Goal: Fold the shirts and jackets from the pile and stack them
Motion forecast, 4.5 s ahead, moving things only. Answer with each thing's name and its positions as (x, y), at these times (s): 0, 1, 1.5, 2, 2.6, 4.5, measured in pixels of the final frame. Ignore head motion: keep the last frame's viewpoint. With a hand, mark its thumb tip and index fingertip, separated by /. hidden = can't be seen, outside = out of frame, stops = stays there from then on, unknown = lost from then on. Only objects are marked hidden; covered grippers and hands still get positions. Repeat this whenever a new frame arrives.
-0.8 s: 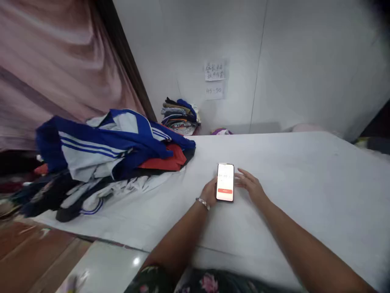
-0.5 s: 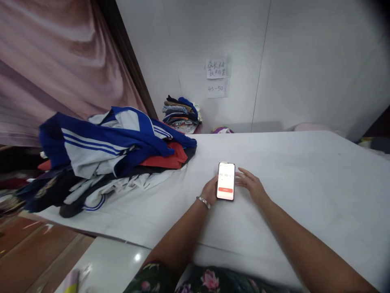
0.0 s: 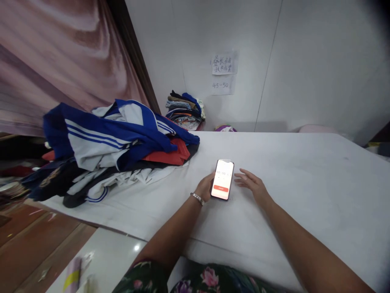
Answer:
smartphone with lit screen: (222, 180) (144, 204) (143, 204) (150, 196) stops
blue and white zip jacket: (119, 134) (119, 134) (119, 134) (119, 134) (124, 136) (271, 203)
left hand: (217, 172)/(223, 174) (147, 180)/(154, 190) (149, 184)/(148, 196) unknown
right hand: (243, 175)/(239, 170) (238, 184)/(237, 179) (240, 185)/(239, 179) (240, 184)/(239, 181) (239, 183)/(238, 181) (292, 210)/(283, 207)

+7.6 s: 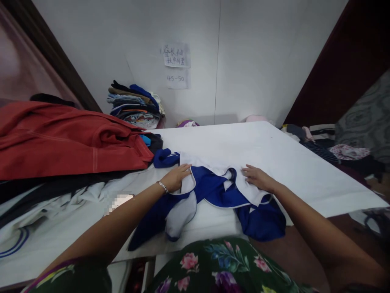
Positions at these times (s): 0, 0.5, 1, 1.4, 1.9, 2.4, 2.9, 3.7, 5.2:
blue and white zip jacket: (214, 191) (225, 167) (212, 142) (212, 160) (214, 162) (213, 166) (213, 169) (215, 168) (220, 183)
left hand: (181, 181)/(193, 174) (159, 125)/(155, 124) (165, 92)/(161, 87) (180, 146)/(177, 149) (176, 165)/(177, 164) (164, 180)/(161, 179) unknown
right hand: (246, 179)/(243, 177) (313, 133)/(309, 131) (262, 73)/(263, 73) (234, 150)/(233, 150) (250, 171)/(252, 164) (274, 145)/(273, 143) (233, 147)/(231, 139) (232, 140)/(231, 141) (232, 143)/(229, 142)

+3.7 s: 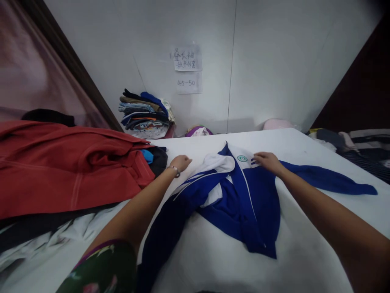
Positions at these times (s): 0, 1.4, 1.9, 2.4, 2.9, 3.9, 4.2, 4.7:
blue and white zip jacket: (230, 197) (237, 217) (231, 191) (233, 201) (236, 198) (244, 212) (245, 216) (235, 208)
right hand: (253, 158)/(252, 158) (254, 164)/(250, 161) (256, 139)/(255, 137) (257, 211)/(247, 206) (234, 248)/(228, 234) outside (274, 280)/(258, 286) (214, 183)/(214, 177)

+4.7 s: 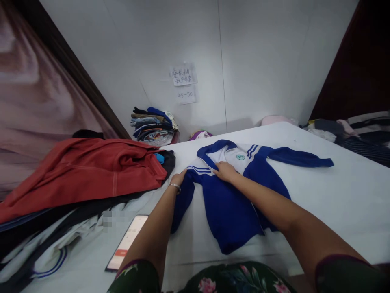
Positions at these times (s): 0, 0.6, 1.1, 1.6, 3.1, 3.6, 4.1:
blue and white zip jacket: (235, 191) (228, 185) (232, 185) (232, 184) (231, 190) (228, 190) (226, 190)
left hand: (186, 171)/(182, 175) (184, 166)/(183, 161) (224, 230)/(222, 216) (217, 224)/(218, 213) (223, 152)/(223, 154) unknown
right hand: (214, 172)/(215, 168) (218, 166)/(220, 162) (245, 214)/(238, 199) (274, 217)/(270, 203) (276, 194)/(277, 183) (275, 194)/(277, 183) (282, 200)/(282, 189)

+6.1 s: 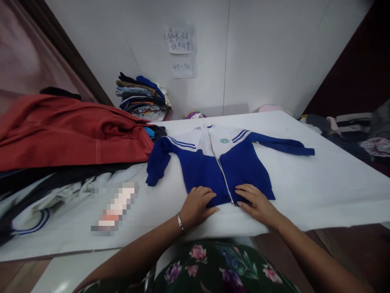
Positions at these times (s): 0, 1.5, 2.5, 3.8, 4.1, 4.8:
left hand: (218, 210)/(217, 197) (182, 166)/(180, 161) (188, 158)/(185, 150) (194, 166)/(194, 159) (195, 166)/(194, 159) (221, 152)/(223, 157)
right hand: (240, 202)/(233, 193) (222, 197)/(218, 183) (229, 172)/(228, 161) unknown

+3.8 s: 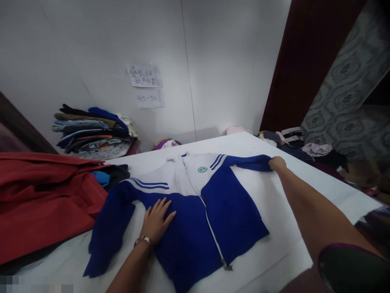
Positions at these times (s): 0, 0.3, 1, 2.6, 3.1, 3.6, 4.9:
blue and white zip jacket: hidden (203, 202) (200, 216) (207, 206) (197, 210) hidden (191, 213)
left hand: (172, 213)/(172, 201) (174, 212)/(172, 201) (204, 189)/(207, 194) (196, 153)/(194, 151) unknown

